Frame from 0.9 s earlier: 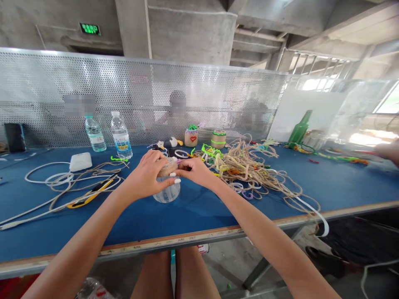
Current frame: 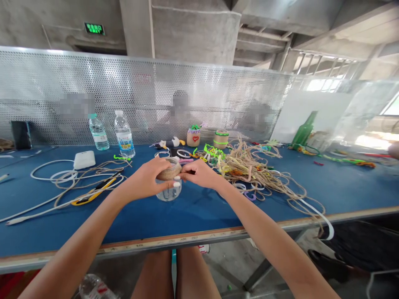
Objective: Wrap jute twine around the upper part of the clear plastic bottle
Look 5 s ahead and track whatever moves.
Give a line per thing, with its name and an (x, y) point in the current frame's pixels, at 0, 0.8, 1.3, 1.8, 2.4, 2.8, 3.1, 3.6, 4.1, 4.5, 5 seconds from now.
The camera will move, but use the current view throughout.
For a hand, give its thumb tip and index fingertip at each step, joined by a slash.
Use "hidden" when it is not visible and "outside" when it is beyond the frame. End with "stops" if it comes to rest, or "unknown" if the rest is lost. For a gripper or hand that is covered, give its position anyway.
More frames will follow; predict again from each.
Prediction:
clear plastic bottle: (169, 182) (171, 179) (172, 177) (173, 177) (173, 177) (175, 175) (173, 175) (173, 177) (174, 176) (172, 175) (171, 174)
left hand: (175, 182)/(170, 174) (176, 175)/(173, 171) (174, 179)/(173, 167) (174, 175)/(175, 169) (173, 173)/(173, 168) (177, 173)/(176, 164) (173, 170)/(172, 167) (178, 172)/(171, 170) (177, 173)/(173, 170) (175, 170)/(171, 167) (176, 174)/(169, 167)
right hand: (178, 176)/(185, 182) (180, 173)/(187, 180) (182, 171)/(189, 178) (185, 172)/(192, 180) (185, 171)/(191, 178) (185, 170)/(188, 177) (188, 168)/(192, 175) (186, 170)/(190, 177) (187, 169)/(190, 177) (186, 169)/(189, 177) (182, 169)/(188, 177)

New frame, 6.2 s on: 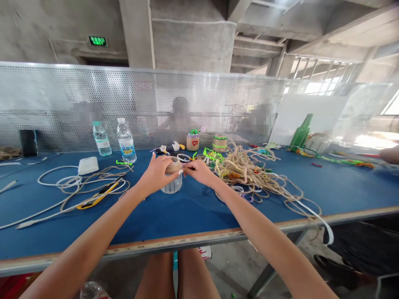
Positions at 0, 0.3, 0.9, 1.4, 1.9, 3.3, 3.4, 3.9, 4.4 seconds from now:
right hand: (183, 170)/(185, 177) (182, 171)/(185, 178) (186, 168)/(187, 175) (179, 173)/(187, 171) (182, 171)/(188, 173) (187, 169)/(189, 172) (187, 170)/(189, 172) (189, 169)/(190, 172) (182, 175)/(178, 158)

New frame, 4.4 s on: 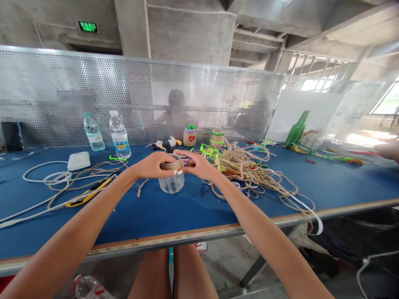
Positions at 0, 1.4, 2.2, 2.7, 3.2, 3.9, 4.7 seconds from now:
clear plastic bottle: (171, 175) (169, 177) (168, 177) (168, 174) (169, 173) (170, 173) (162, 173)
left hand: (175, 170)/(164, 169) (178, 171)/(173, 170) (176, 178)/(170, 171) (174, 170)/(173, 167) (177, 168)/(174, 162) (171, 170)/(168, 167) (163, 172)/(151, 168)
right hand: (179, 171)/(175, 153) (181, 168)/(173, 156) (181, 167)/(172, 157) (181, 167)/(172, 158) (180, 165)/(174, 157) (182, 166)/(174, 157) (271, 133)/(277, 136)

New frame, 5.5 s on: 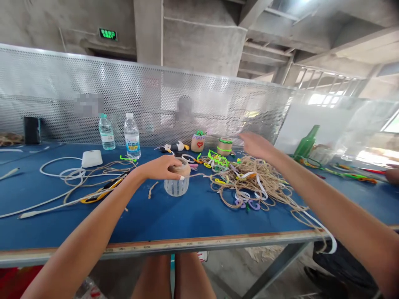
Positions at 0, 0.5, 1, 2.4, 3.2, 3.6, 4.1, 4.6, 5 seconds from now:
clear plastic bottle: (177, 178) (176, 176) (177, 177) (179, 180) (179, 183) (180, 185) (182, 187) (177, 186) (179, 188)
jute twine strand: (197, 175) (190, 169) (191, 172) (193, 174) (195, 179) stops
left hand: (182, 176)/(172, 171) (182, 178)/(171, 172) (182, 178)/(172, 171) (181, 182)/(190, 162) (177, 184)/(190, 163) (178, 189)/(195, 165) (192, 190)/(191, 160) (175, 187)/(184, 168) (179, 191)/(191, 171)

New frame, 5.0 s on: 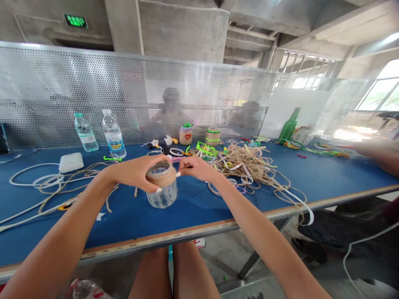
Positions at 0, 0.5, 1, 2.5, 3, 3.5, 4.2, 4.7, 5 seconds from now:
left hand: (160, 188)/(174, 165) (163, 150)/(165, 152) (170, 174)/(175, 158) (159, 181)/(167, 167) (161, 179)/(167, 166) (164, 178)/(171, 169) (163, 182)/(171, 154) (159, 179)/(172, 161) (159, 179)/(172, 162)
right hand: (176, 175)/(183, 174) (172, 180)/(168, 170) (169, 175)/(167, 167) (168, 176)/(177, 175) (168, 177)/(177, 176) (168, 179)/(169, 169) (163, 180)/(165, 173) (173, 173)/(179, 176) (172, 172)/(178, 176)

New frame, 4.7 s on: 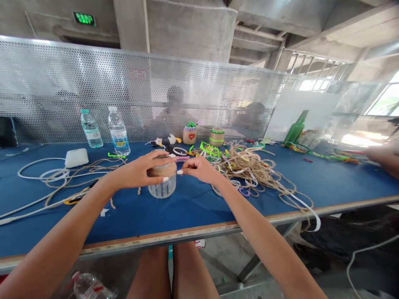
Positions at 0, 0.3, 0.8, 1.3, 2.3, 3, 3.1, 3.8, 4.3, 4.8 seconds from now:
left hand: (163, 178)/(177, 160) (163, 177)/(177, 161) (168, 162)/(173, 144) (164, 178)/(176, 160) (169, 160)/(175, 144) (163, 176)/(172, 152) (163, 176)/(172, 152) (168, 160)/(170, 146) (166, 182)/(172, 155) (162, 180)/(172, 155)
right hand: (177, 172)/(183, 175) (176, 171)/(182, 175) (170, 179)/(166, 160) (181, 174)/(179, 170) (174, 176)/(169, 166) (181, 171)/(185, 175) (180, 171)/(184, 175) (170, 175)/(169, 169) (171, 171)/(179, 174) (176, 172)/(182, 176)

